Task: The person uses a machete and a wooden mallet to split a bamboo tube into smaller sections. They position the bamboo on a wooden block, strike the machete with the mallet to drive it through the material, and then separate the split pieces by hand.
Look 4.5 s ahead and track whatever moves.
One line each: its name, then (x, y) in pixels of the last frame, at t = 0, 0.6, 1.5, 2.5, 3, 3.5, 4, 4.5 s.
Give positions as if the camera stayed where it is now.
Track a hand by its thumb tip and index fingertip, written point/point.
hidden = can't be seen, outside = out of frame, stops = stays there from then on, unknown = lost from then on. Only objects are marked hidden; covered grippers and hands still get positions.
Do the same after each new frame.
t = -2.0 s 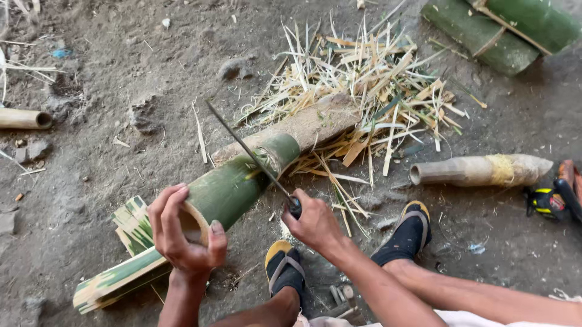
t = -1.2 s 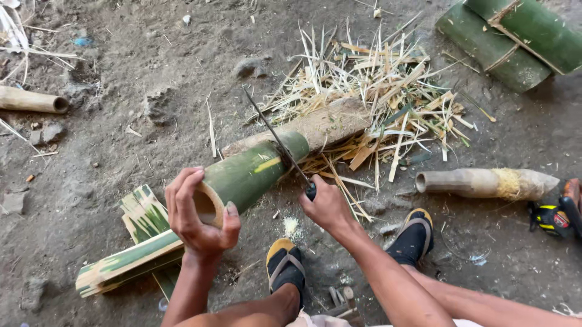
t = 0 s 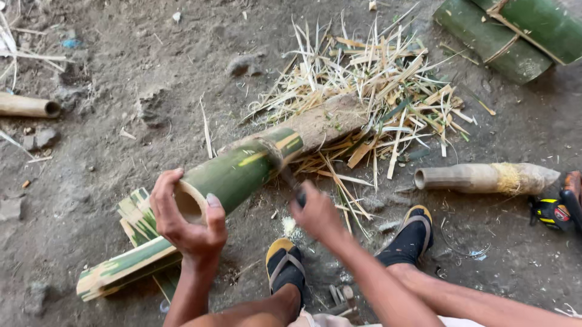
green bamboo tube with shaved streaks: (236, 174) (236, 169) (232, 168) (258, 154) (240, 167) (243, 167) (243, 164) (236, 167)
machete with black handle: (282, 169) (309, 154) (298, 168) (316, 165) (274, 140) (270, 171) (266, 178) (237, 159)
left hand: (209, 199)/(180, 173) (208, 187)/(176, 164) (204, 185)/(172, 167) (251, 167)/(213, 123) (224, 188)/(194, 156) (232, 193)/(201, 159) (232, 189)/(198, 160) (216, 191)/(185, 162)
right hand: (294, 204)/(301, 203) (317, 183)/(323, 184) (310, 198)/(315, 198) (319, 197)/(327, 201) (293, 194)/(298, 193) (289, 208)/(295, 203) (288, 212)/(291, 207) (283, 207)/(290, 199)

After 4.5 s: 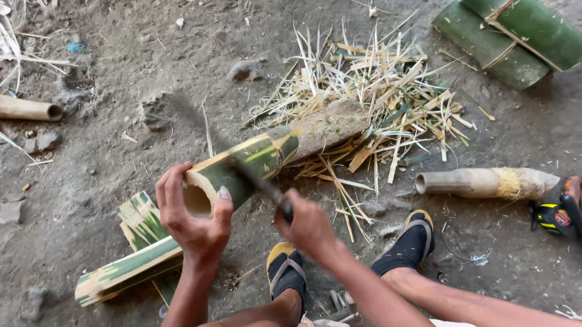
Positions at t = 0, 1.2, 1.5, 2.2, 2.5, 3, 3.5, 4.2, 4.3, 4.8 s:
green bamboo tube with shaved streaks: (238, 171) (235, 164) (232, 168) (236, 167) (249, 170) (253, 175) (260, 175) (269, 147) (265, 136) (293, 117)
machete with black handle: (238, 163) (225, 171) (253, 163) (302, 168) (321, 162) (291, 168) (298, 174) (335, 175) (344, 181) (436, 150)
left hand: (218, 194)/(188, 166) (206, 183)/(173, 169) (202, 180)/(167, 166) (210, 184)/(178, 165) (231, 195)/(200, 160) (237, 202)/(213, 170) (244, 206)/(223, 171) (240, 145)/(223, 113) (240, 125)/(218, 98) (300, 82)/(274, 50)
right hand: (284, 211)/(291, 203) (272, 212)/(280, 205) (278, 209)/(285, 203) (307, 191)/(314, 185) (323, 188)/(328, 190) (301, 204)/(303, 203) (312, 210)/(313, 207) (335, 198)/(339, 202) (350, 205)/(358, 211) (434, 173)/(451, 172)

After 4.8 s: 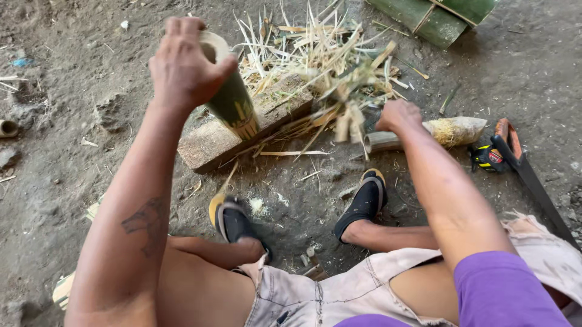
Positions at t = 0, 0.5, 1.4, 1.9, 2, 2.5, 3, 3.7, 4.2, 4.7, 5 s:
green bamboo tube with shaved streaks: (229, 93) (248, 92) (326, 117) (342, 86) (345, 87) (348, 80) (350, 80) (351, 70) stops
machete with black handle: (375, 111) (384, 111) (399, 125) (395, 118) (396, 118) (387, 116) (385, 118) (395, 108) (339, 133) stops
wooden club mallet: (432, 134) (432, 134) (432, 134) (432, 134) (432, 134) (432, 134) (432, 134) (432, 134) (447, 110) (524, 42) (477, 56)
left hand: (228, 58)/(199, 31) (273, 87)/(221, 62) (337, 87)/(317, 75) (354, 75)/(350, 45) (358, 88)/(367, 48) (362, 71)/(356, 59) (338, 82)/(350, 62) (352, 167)/(342, 158) (338, 193)/(329, 185) (338, 194)/(330, 187) (338, 188)/(329, 183)
right hand: (376, 132)/(390, 128) (385, 129)/(400, 126) (387, 148)/(385, 156) (381, 144)/(380, 154) (382, 143)/(381, 153) (373, 144)/(371, 152) (372, 140)/(367, 148) (381, 123)/(385, 141) (436, 120)/(433, 112) (445, 147)/(489, 108) (424, 163)/(458, 124)

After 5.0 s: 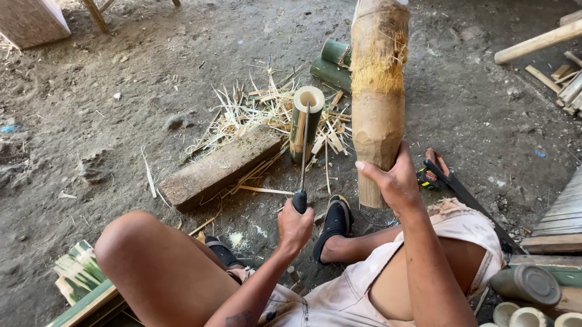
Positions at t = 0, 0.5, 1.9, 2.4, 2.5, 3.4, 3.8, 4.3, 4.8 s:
green bamboo tube with shaved streaks: (305, 124) (305, 124) (305, 124) (305, 124) (305, 124) (305, 124) (305, 124) (305, 124) (308, 96)
machete with black handle: (303, 162) (302, 160) (285, 145) (289, 135) (288, 133) (280, 138) (279, 141) (277, 151) (273, 153)
wooden club mallet: (378, 95) (348, 53) outside (372, 22) (360, 30) (316, 61) outside (303, 112) (294, 120)
left hand: (308, 209)/(300, 208) (305, 212)/(297, 210) (269, 190)/(262, 196) (266, 177)/(261, 183) (264, 174)/(258, 179) (260, 171)/(255, 174) (259, 172)/(255, 176) (258, 182)/(251, 186) (256, 181)/(253, 188)
right hand: (362, 164)/(379, 139) (345, 120)/(382, 67) (365, 5)/outside (357, 80)/(387, 32) unknown

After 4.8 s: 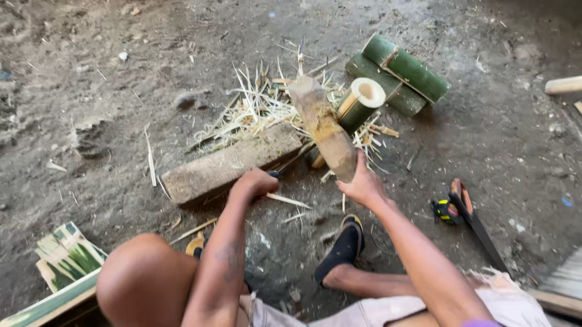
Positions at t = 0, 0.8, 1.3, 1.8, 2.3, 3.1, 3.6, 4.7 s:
green bamboo tube with shaved streaks: (353, 114) (352, 113) (330, 123) (326, 126) (349, 121) (360, 128) (367, 133) (377, 126)
machete with black handle: (293, 160) (290, 166) (279, 165) (282, 160) (286, 158) (289, 157) (292, 153) (293, 152)
wooden club mallet: (325, 129) (324, 137) (314, 142) (388, 68) (336, 137) (335, 137) (340, 127) (353, 127)
left hand: (270, 189)/(264, 193) (274, 187)/(266, 187) (259, 193)/(250, 188) (259, 186)/(255, 183) (266, 176)/(262, 172) (271, 171)/(266, 166) (272, 167)/(267, 160) (271, 163)/(264, 159)
right hand: (345, 175)/(369, 136) (336, 186)/(354, 152) (318, 184)/(340, 161) (360, 128)/(387, 102) (333, 180)/(353, 162) (328, 177)/(342, 169) (330, 172)/(352, 156) (347, 182)/(354, 173)

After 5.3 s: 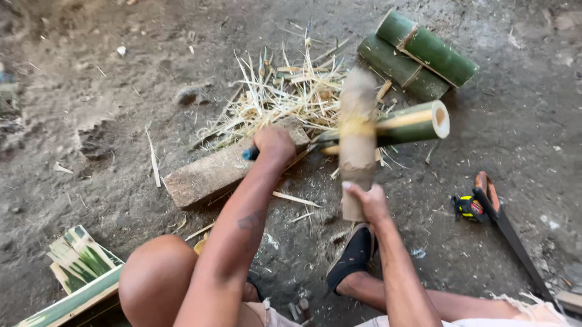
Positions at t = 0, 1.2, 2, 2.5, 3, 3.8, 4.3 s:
green bamboo tube with shaved streaks: (393, 128) (404, 133) (393, 155) (393, 155) (392, 166) (345, 127) (347, 124)
machete with black handle: (307, 145) (306, 140) (302, 146) (359, 176) (358, 157) (280, 164) (327, 169)
wooden club mallet: (357, 144) (338, 155) (422, 139) (446, 195) (433, 187) stops
left hand: (284, 141)/(277, 142) (289, 137)/(285, 132) (286, 153)/(278, 144) (330, 207)/(323, 200) (333, 205)/(323, 203) (280, 211)/(272, 211) (310, 236)/(299, 226)
right hand: (349, 187)/(349, 189) (332, 187)/(327, 194) (399, 159)/(390, 167) (407, 202)/(402, 217) (430, 157)/(444, 160) (359, 140)/(355, 126) (359, 136)/(365, 110)

